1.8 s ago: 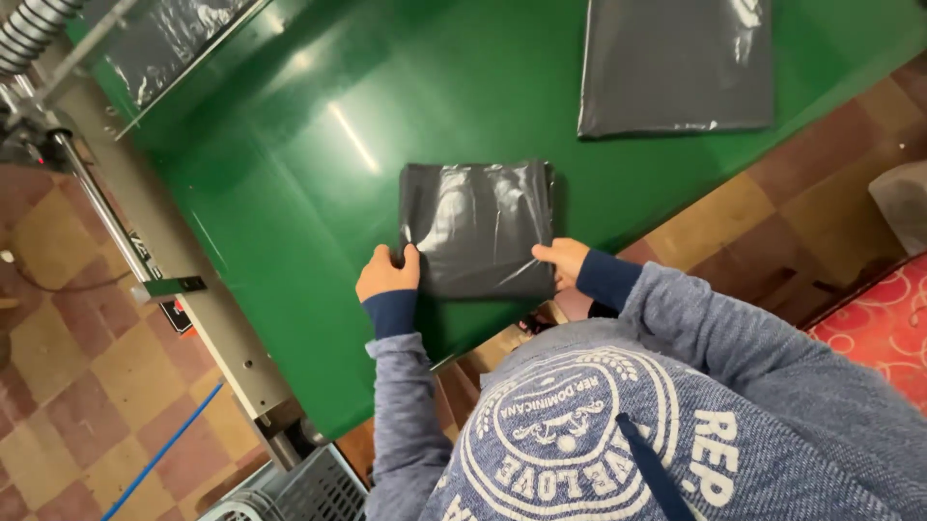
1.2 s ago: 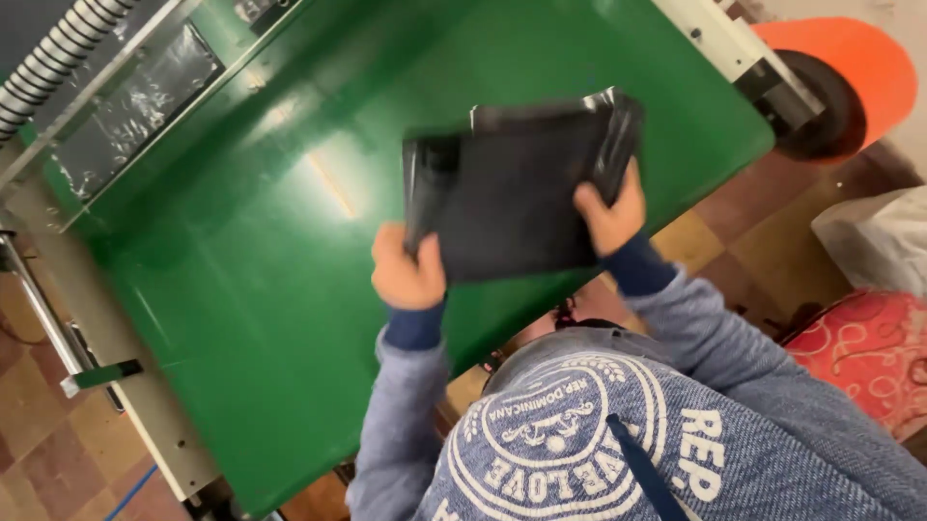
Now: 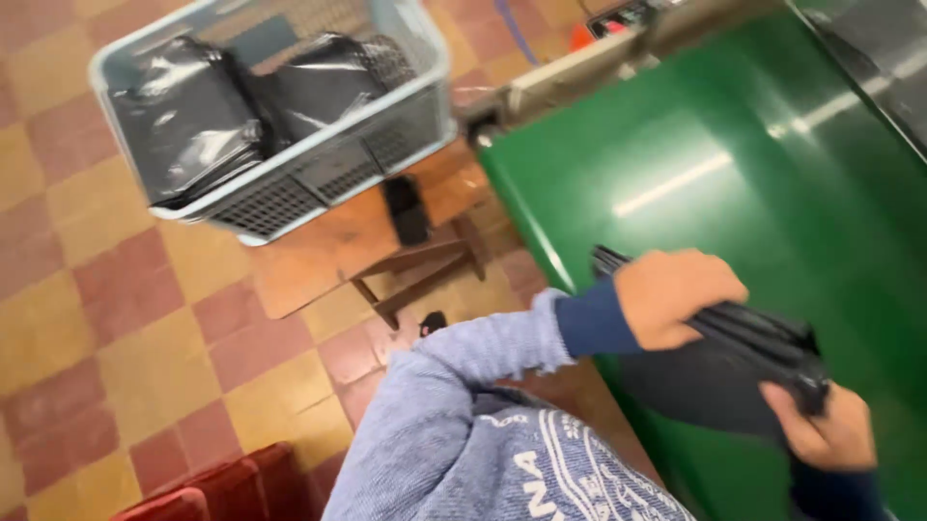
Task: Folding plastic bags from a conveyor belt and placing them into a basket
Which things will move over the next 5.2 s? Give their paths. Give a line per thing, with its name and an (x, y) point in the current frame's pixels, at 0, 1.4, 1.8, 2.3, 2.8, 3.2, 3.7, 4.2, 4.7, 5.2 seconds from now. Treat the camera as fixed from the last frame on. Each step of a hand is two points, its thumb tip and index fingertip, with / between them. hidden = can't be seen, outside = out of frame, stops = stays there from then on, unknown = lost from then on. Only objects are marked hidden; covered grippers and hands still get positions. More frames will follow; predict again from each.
black plastic bag: (717, 355) (262, 172) (258, 177) (246, 79) (246, 79) (246, 79) (246, 79) (246, 79) hidden hidden
black plastic bag: (702, 373) (183, 123) (189, 132) hidden hidden hidden hidden hidden hidden hidden
black plastic bag: hidden hidden hidden hidden outside outside outside outside (821, 197) (892, 157)
left hand: (710, 329)/(741, 305) (151, 76)/(107, 53) (182, 83)/(135, 55) (267, 178)/(269, 154) (528, 384)/(539, 375) (524, 384)/(541, 344) (483, 247)/(518, 210) (423, 203)/(431, 193) (638, 60)/(643, 101) (662, 109)/(647, 102)
right hand: (767, 394)/(778, 391) (220, 115)/(241, 98) (227, 125)/(245, 104) (465, 298)/(476, 279) (566, 461)/(602, 450) (557, 428)/(611, 414) (549, 362)/(601, 326) (601, 477)/(609, 468) (877, 224)/(881, 223) (859, 202)/(884, 196)

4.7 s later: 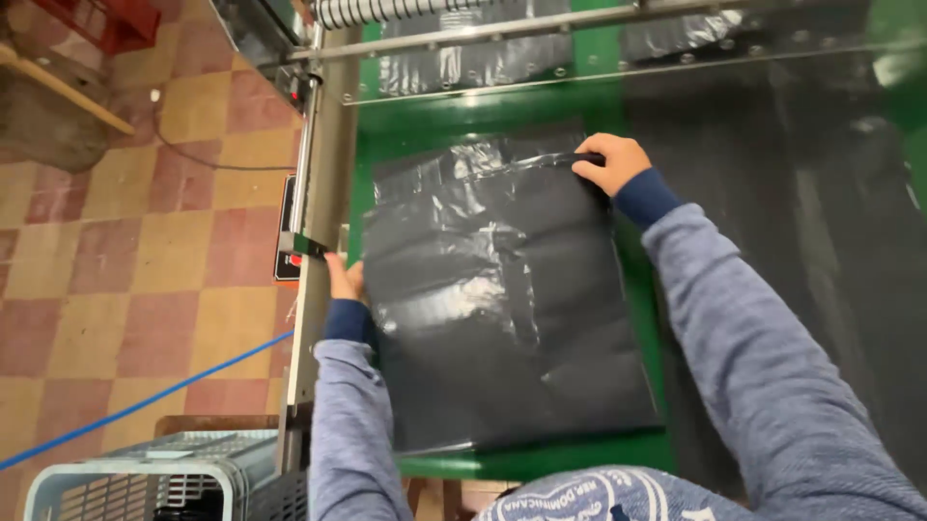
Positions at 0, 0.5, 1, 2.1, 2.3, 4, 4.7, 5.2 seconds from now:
black plastic bag: (504, 297) (510, 215) (510, 261) (482, 368) (524, 388) (530, 333) stops
black plastic bag: (804, 246) (804, 246) (804, 246) (804, 246) (804, 246) (734, 288) (700, 259) (697, 252)
left hand: (338, 252)/(376, 259) (392, 246)/(381, 253) (401, 227)/(447, 235) (430, 434)/(419, 392) (445, 453)/(429, 448) (701, 375)/(760, 387) (660, 200)/(645, 160) (679, 199)/(683, 206)
right hand: (578, 166)/(580, 159) (561, 132)/(567, 111) (565, 192)/(557, 186) (528, 327)/(544, 282) (473, 451)/(466, 399) outside (845, 125)/(876, 93) (809, 112)/(811, 86)

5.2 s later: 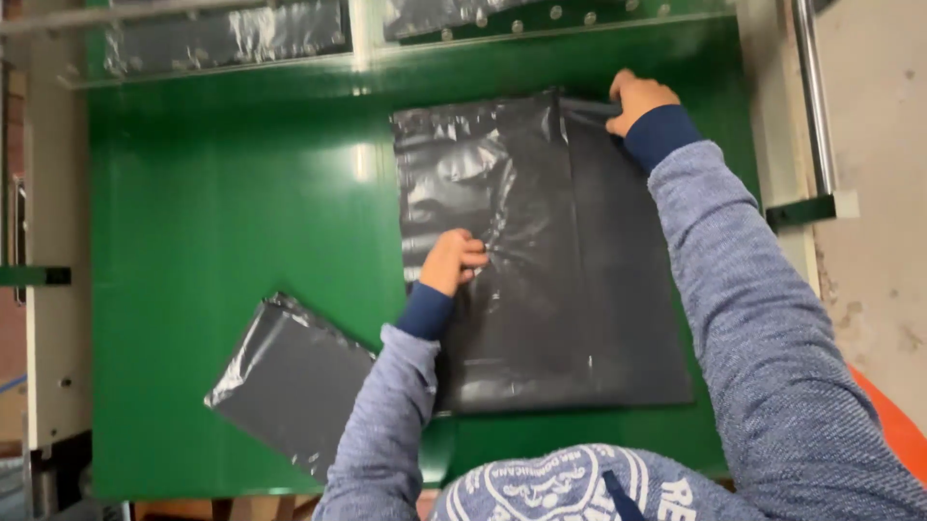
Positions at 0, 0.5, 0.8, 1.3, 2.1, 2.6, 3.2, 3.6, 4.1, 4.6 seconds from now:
black plastic bag: (290, 385) (290, 385) (290, 385) (290, 385) (290, 385) (334, 424) (386, 471) outside outside hidden
black plastic bag: (547, 253) (557, 327) (563, 334) (624, 402) (681, 438) (364, 448) (363, 478) outside outside outside
left hand: (456, 235)/(475, 236) (385, 248)/(434, 259) (496, 416)/(474, 381) (625, 477)/(607, 456) (624, 441)/(610, 435) (259, 475)/(235, 466) (285, 456)/(275, 435) outside outside outside
right hand: (611, 129)/(616, 99) (681, 385)/(654, 376) (690, 400)/(662, 387) (603, 511)/(586, 468) (715, 435)/(725, 429) (442, 451)/(452, 437) (396, 453)/(390, 402) outside outside outside

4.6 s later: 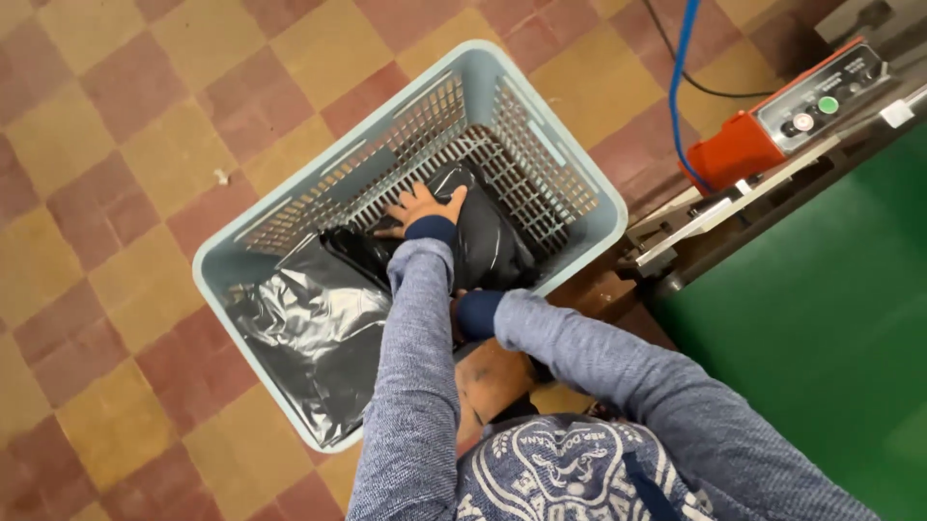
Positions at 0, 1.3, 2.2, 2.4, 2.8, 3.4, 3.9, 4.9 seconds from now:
left hand: (462, 184)/(417, 188) outside (676, 438)/(684, 422) (685, 458)/(693, 435) (676, 469)/(725, 449) (590, 391)/(609, 380) (821, 201)/(829, 188) (902, 312)/(921, 280)
right hand: (435, 331)/(439, 327) outside outside outside outside outside outside outside

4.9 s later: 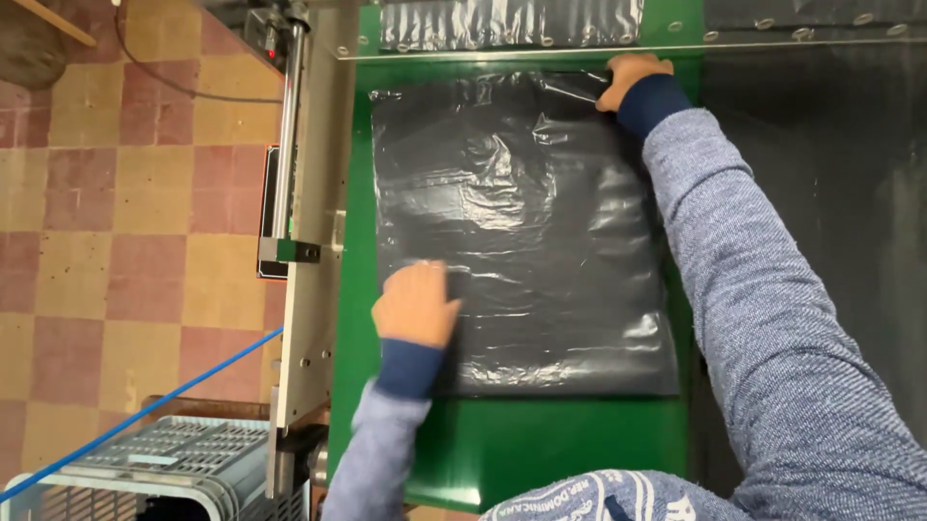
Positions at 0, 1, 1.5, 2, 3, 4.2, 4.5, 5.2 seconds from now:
black plastic bag: (521, 234) (523, 339) (514, 369) (546, 410) (538, 379) stops
black plastic bag: (833, 217) (833, 217) (833, 217) (833, 217) (770, 358) (762, 254) (745, 240) (794, 290)
left hand: (467, 308)/(447, 278) (476, 256)/(476, 225) (436, 438)/(423, 416) (431, 377)/(443, 400) outside (761, 202)/(750, 158) (782, 227)/(778, 212) (815, 395)/(801, 363)
right hand: (601, 108)/(614, 65) (503, 333)/(514, 286) (527, 384)/(523, 339) (599, 447)/(593, 438) outside outside outside outside

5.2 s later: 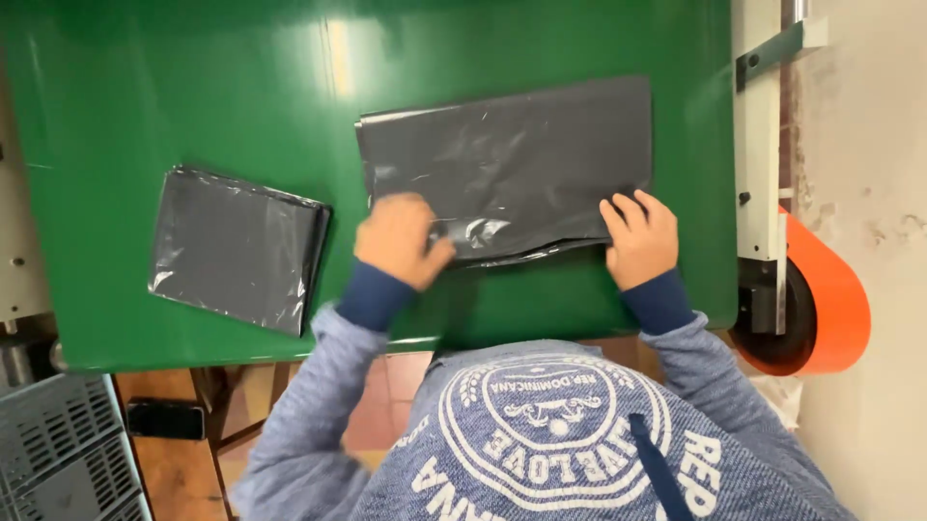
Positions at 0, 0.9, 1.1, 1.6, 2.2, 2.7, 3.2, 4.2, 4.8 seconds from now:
black plastic bag: (237, 249) (237, 249) (237, 249) (237, 249) (319, 298) outside outside hidden hidden
black plastic bag: (507, 171) (570, 234) (585, 231) (405, 285) (292, 299) outside outside outside hidden
left hand: (440, 239)/(423, 210) (503, 228)/(481, 227) (524, 224)/(489, 213) (306, 367)/(282, 360) (208, 299)/(193, 280) outside outside outside (289, 438)/(320, 382)
right hand: (616, 225)/(601, 207) (610, 280)/(611, 264) (629, 287)/(644, 262) (475, 287)/(487, 264) (331, 307)/(338, 265) outside outside outside (297, 409)/(288, 365)

